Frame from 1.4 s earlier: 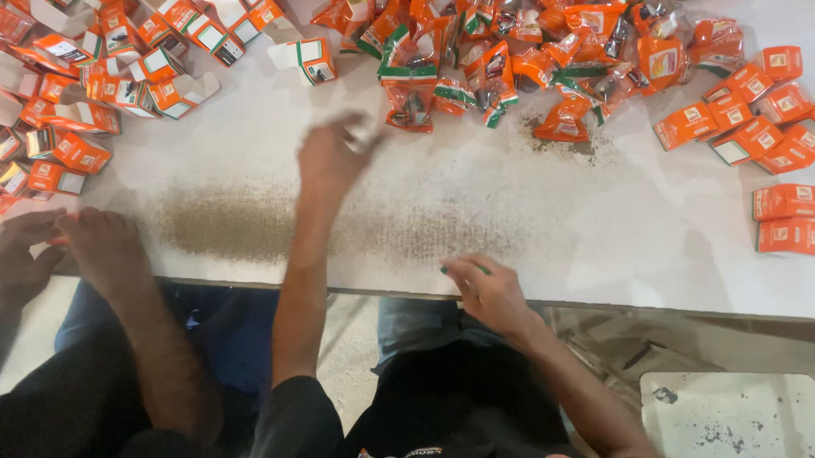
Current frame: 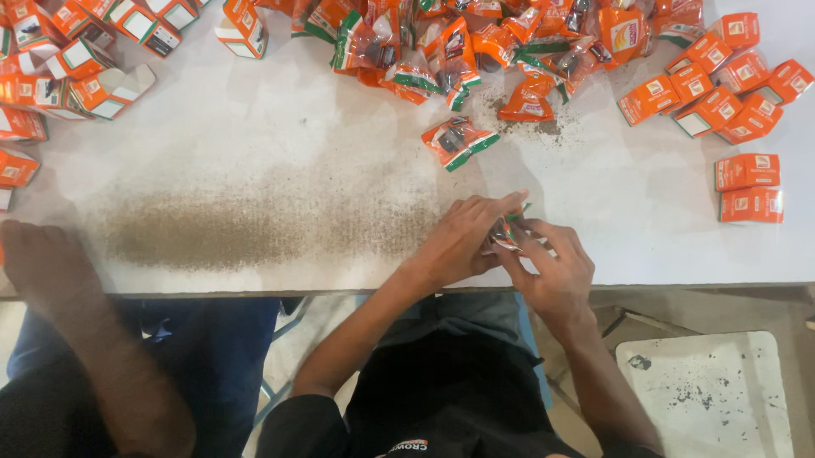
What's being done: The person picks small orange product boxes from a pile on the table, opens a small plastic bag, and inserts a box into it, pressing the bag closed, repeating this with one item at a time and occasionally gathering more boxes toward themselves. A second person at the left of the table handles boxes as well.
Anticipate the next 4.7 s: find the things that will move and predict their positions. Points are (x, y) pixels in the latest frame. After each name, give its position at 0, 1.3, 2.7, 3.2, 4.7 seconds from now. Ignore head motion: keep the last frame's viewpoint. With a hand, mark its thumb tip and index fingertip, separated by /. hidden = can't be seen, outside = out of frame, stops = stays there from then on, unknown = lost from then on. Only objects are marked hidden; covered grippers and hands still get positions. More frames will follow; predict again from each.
small orange product box: (508, 225) (487, 229) (500, 241) (505, 234) (491, 250)
orange and green plastic packet: (507, 233) (485, 235) hidden hidden hidden
left hand: (503, 257)/(523, 191) (486, 244)/(469, 209) (486, 253)/(481, 241) (490, 250)/(489, 238) (467, 269)/(474, 260)
right hand: (501, 245)/(510, 227) (492, 259)/(502, 227) (502, 253)/(507, 253) (504, 248)/(499, 226) (483, 266)/(487, 262)

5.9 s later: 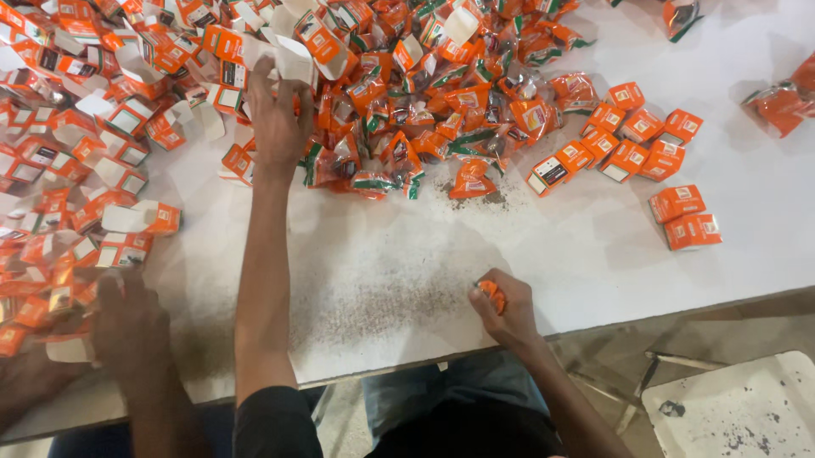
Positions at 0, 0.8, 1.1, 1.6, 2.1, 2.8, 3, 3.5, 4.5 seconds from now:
small orange product box: (292, 61) (387, 151) (451, 264) (465, 275) (458, 278) (459, 274) (460, 274) (462, 284) (498, 264)
orange and green plastic packet: (490, 296) (498, 266) (523, 271) (466, 283) (457, 276) hidden hidden hidden hidden
left hand: (309, 82)/(304, 73) (389, 184)/(387, 175) (464, 294)/(463, 243) (479, 307)/(470, 239) (468, 299)/(453, 238) (453, 302)/(455, 272) (455, 298)/(457, 283) (454, 306)/(456, 289) (443, 294)/(453, 269)
right hand: (476, 288)/(481, 293) (486, 277)/(496, 244) (517, 280)/(514, 259) (474, 281)/(478, 267) (446, 313)/(460, 273) (463, 307)/(460, 275) (469, 304)/(463, 281) (472, 303)/(473, 284) (500, 285)/(499, 272)

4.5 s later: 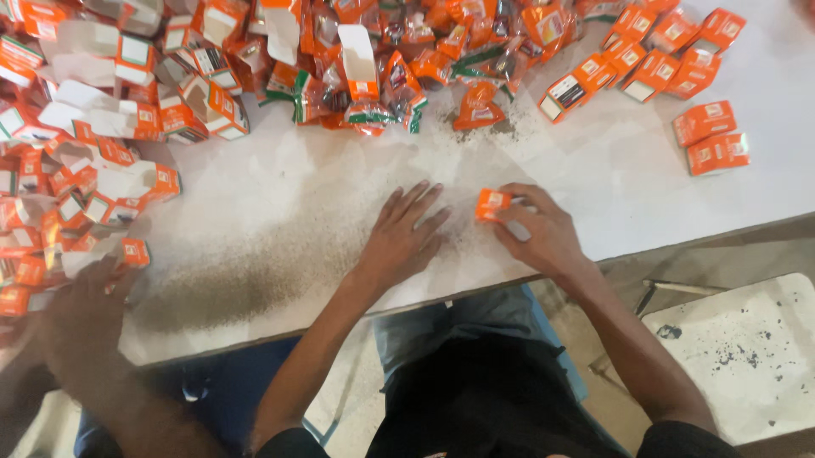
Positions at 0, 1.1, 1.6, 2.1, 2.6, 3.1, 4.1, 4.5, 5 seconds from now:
small orange product box: (493, 206) hidden (601, 156) stops
small orange product box: (360, 67) (340, 67) (324, 122) (358, 146) (408, 177) (476, 243) (468, 235) stops
orange and green plastic packet: (479, 107) (479, 107) (479, 107) (485, 222) (489, 224) (498, 236) (475, 237) (469, 235) hidden
heap of orange plastic packets: (427, 48) (411, 25) (405, 106) (436, 100) stops
left hand: (439, 238)/(448, 212) (416, 171)/(342, 105) (392, 183)/(317, 131) (363, 187)/(360, 146) (420, 192)/(412, 183) (486, 269)/(466, 208) (486, 270)/(459, 207) (475, 253)/(452, 225) (474, 270)/(461, 228)
right hand: (495, 227)/(494, 213) (424, 0)/outside (386, 77)/(397, 44) (478, 246)/(468, 202) (493, 251)/(478, 214) (511, 252)/(516, 226) (474, 277)/(475, 237) (479, 269)/(483, 220) (482, 275)/(473, 239)

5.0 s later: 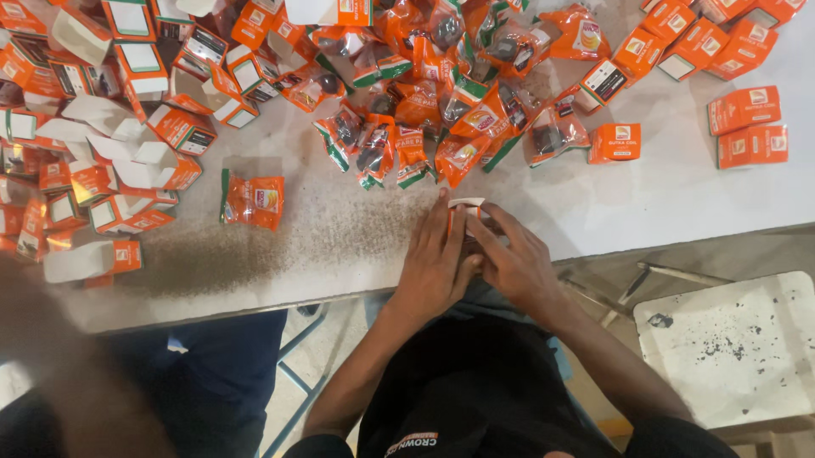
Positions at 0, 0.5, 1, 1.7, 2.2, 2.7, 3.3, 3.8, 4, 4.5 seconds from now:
small orange product box: (466, 216) (471, 231) (475, 231) (481, 231) (483, 235) (592, 159) stops
small orange product box: hidden hidden hidden (382, 53) (382, 53) (382, 53) (380, 47) (454, 212) (468, 204) (477, 220)
orange and green plastic packet: (458, 158) (458, 158) (458, 158) (458, 158) (458, 158) (461, 160) (520, 234) (477, 208) (474, 216) (478, 221)
left hand: (470, 254)/(459, 210) (460, 244)/(458, 227) (467, 250)/(469, 234) (472, 256)/(464, 250) (473, 258)/(472, 247) (469, 174)/(460, 140) (408, 104)/(400, 56) (470, 238)/(453, 180) (480, 239)/(465, 196) (482, 246)/(476, 194)
right hand: (477, 257)/(471, 221) (476, 244)/(486, 237) (485, 248)/(476, 228) (492, 249)/(483, 241) (496, 259)/(482, 245) (503, 207)/(519, 163) (512, 231)/(505, 237) (476, 218)/(487, 201) (481, 224)/(482, 206) (497, 224)/(486, 214)

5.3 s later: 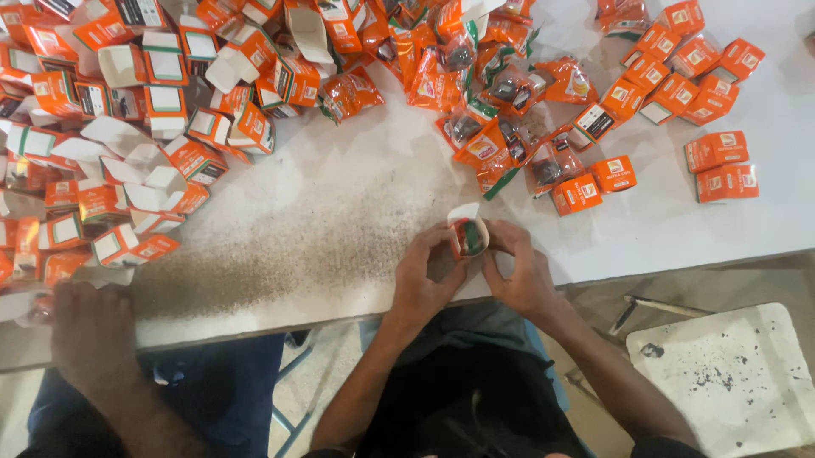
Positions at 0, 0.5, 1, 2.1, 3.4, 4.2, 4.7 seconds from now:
small orange product box: (467, 234) (463, 243) (465, 246) (476, 254) (705, 112) stops
small orange product box: hidden hidden hidden hidden outside (443, 212) (463, 227)
orange and green plastic packet: (488, 153) (488, 153) (488, 153) (488, 153) (511, 261) (519, 221) (534, 226)
left hand: (469, 261)/(451, 234) (464, 272)/(460, 250) (458, 283)/(463, 267) (461, 283)/(463, 278) (344, 6)/outside (455, 233)/(429, 235) (479, 252)/(473, 204)
right hand: (482, 253)/(485, 216) (473, 267)/(472, 250) (476, 268)/(471, 251) (475, 278)/(475, 263) (495, 254)/(495, 256) (511, 228)/(532, 192) (523, 231)/(551, 200)

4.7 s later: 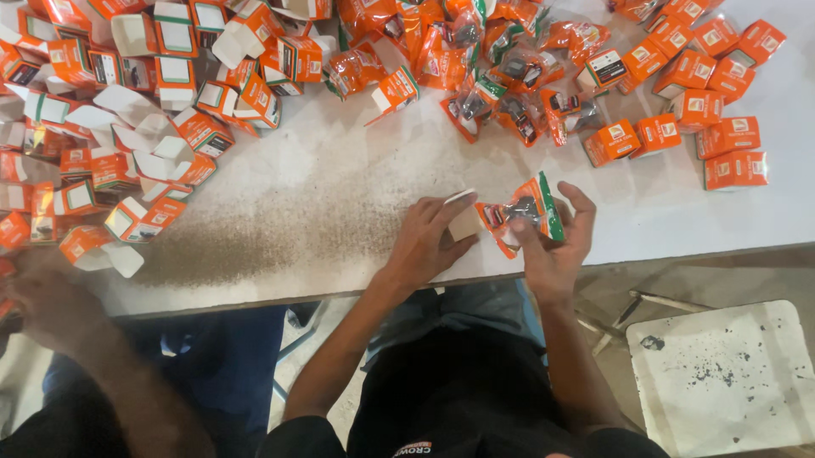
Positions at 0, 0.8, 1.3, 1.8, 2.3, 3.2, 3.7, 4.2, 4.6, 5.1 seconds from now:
small orange product box: (460, 216) (472, 228) (475, 221) (467, 211) (462, 213) (459, 219) (462, 220) (476, 223) (597, 151) (597, 151)
small orange product box: (395, 92) (395, 92) (395, 92) (395, 92) (395, 92) (395, 92) (395, 92) (395, 92) (399, 96) (442, 201)
orange and green plastic packet: (522, 215) (473, 239) (467, 233) (473, 217) (462, 215) hidden hidden hidden hidden hidden
left hand: (474, 241)/(470, 193) (480, 258)/(480, 202) (480, 253)/(479, 202) (474, 246)/(475, 184) (462, 236)/(448, 206) (452, 248)/(455, 234) (464, 255)/(458, 236) (457, 249)/(465, 215) (387, 132)/(383, 120) (415, 245)/(391, 177)
right hand: (516, 221)/(546, 192) (496, 254)/(483, 226) (481, 246)/(477, 229) (473, 244)/(474, 219) (470, 236)/(480, 202) (472, 238)/(466, 221) (473, 246)/(467, 233) (482, 243)/(484, 217) (501, 204)/(512, 169) (428, 233)/(447, 198)

